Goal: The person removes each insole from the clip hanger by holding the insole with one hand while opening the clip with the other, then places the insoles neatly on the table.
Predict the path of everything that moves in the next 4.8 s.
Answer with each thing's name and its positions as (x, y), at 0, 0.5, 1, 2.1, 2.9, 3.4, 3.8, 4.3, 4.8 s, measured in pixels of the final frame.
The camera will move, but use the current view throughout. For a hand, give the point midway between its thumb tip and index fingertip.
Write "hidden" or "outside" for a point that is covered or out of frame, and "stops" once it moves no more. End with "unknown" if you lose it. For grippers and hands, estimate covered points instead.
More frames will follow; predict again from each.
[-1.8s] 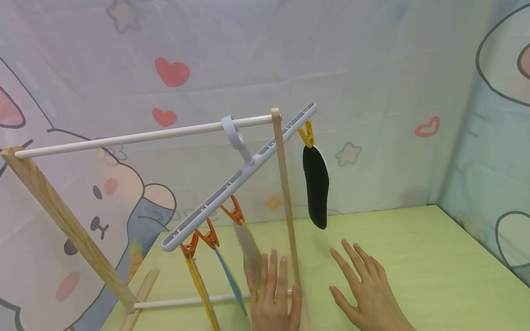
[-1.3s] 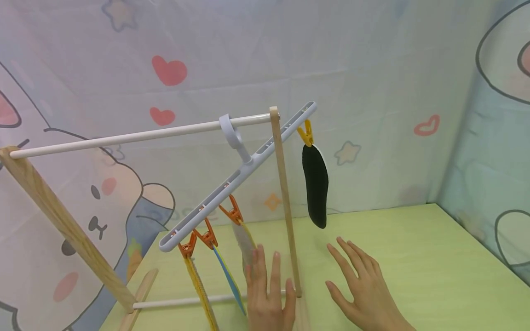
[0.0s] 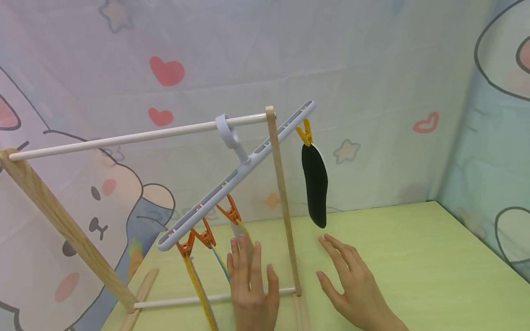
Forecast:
left hand: (262, 249) (244, 242) (240, 239) (245, 240) (247, 241) (248, 240) (247, 240) (246, 238) (246, 235)
right hand: (315, 248) (309, 248) (302, 250) (286, 238) (270, 228) (262, 221) (257, 215) (250, 205) (243, 201)

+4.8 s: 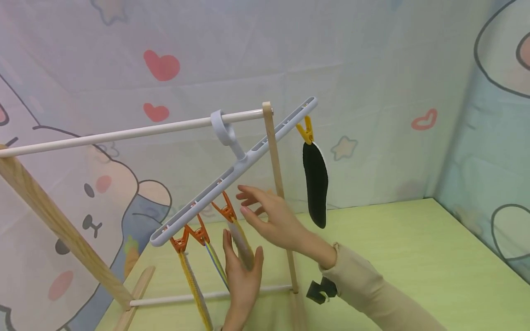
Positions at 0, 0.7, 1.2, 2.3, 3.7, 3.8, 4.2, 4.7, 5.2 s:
yellow insole with grey backing: (245, 250) (245, 250) (245, 250) (247, 257) (253, 265) stops
left hand: (242, 233) (245, 234) (246, 235) (250, 236) (257, 244) (258, 246) stops
right hand: (239, 198) (230, 195) (223, 195) (214, 203) (223, 205) (223, 206) (221, 207) (217, 205) (215, 203)

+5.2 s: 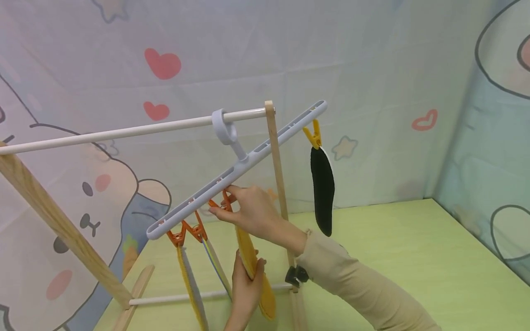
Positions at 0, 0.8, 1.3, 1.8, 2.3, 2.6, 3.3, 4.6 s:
yellow insole with grey backing: (253, 267) (258, 268) (259, 269) (261, 270) (269, 274) (279, 277) (298, 281) (320, 289)
left hand: (258, 248) (263, 251) (263, 251) (266, 253) (273, 262) (279, 264) (296, 265) (308, 264)
right hand: (216, 202) (233, 198) (239, 200) (258, 199) (287, 199) (301, 200) (322, 208) (344, 213)

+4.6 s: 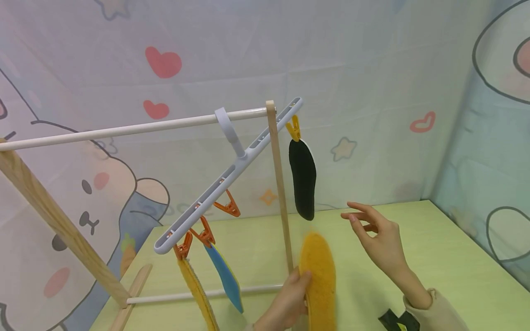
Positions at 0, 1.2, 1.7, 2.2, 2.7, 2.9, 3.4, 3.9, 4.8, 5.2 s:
yellow insole with grey backing: (320, 283) (325, 291) stops
left hand: (307, 260) (317, 274) (318, 271) (314, 269) (311, 268) (312, 267) (312, 268) (312, 267) (310, 254) (305, 244)
right hand: (341, 208) (347, 212) (349, 214) (350, 215) (352, 215) (352, 215) (352, 216) (352, 216) (351, 213) (349, 210)

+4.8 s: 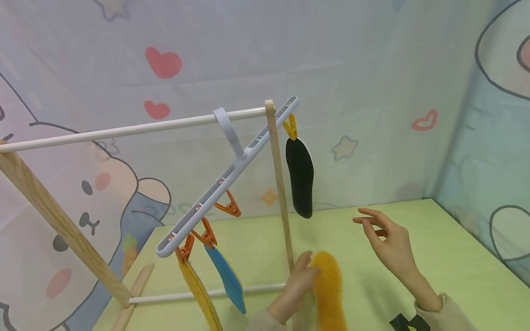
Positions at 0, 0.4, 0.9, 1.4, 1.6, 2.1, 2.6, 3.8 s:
left hand: (312, 254) (307, 244) (302, 237) (307, 236) (315, 235) (285, 225) (270, 215) (251, 211)
right hand: (353, 213) (350, 210) (348, 202) (344, 188) (343, 186) (339, 184) (337, 180) (327, 171)

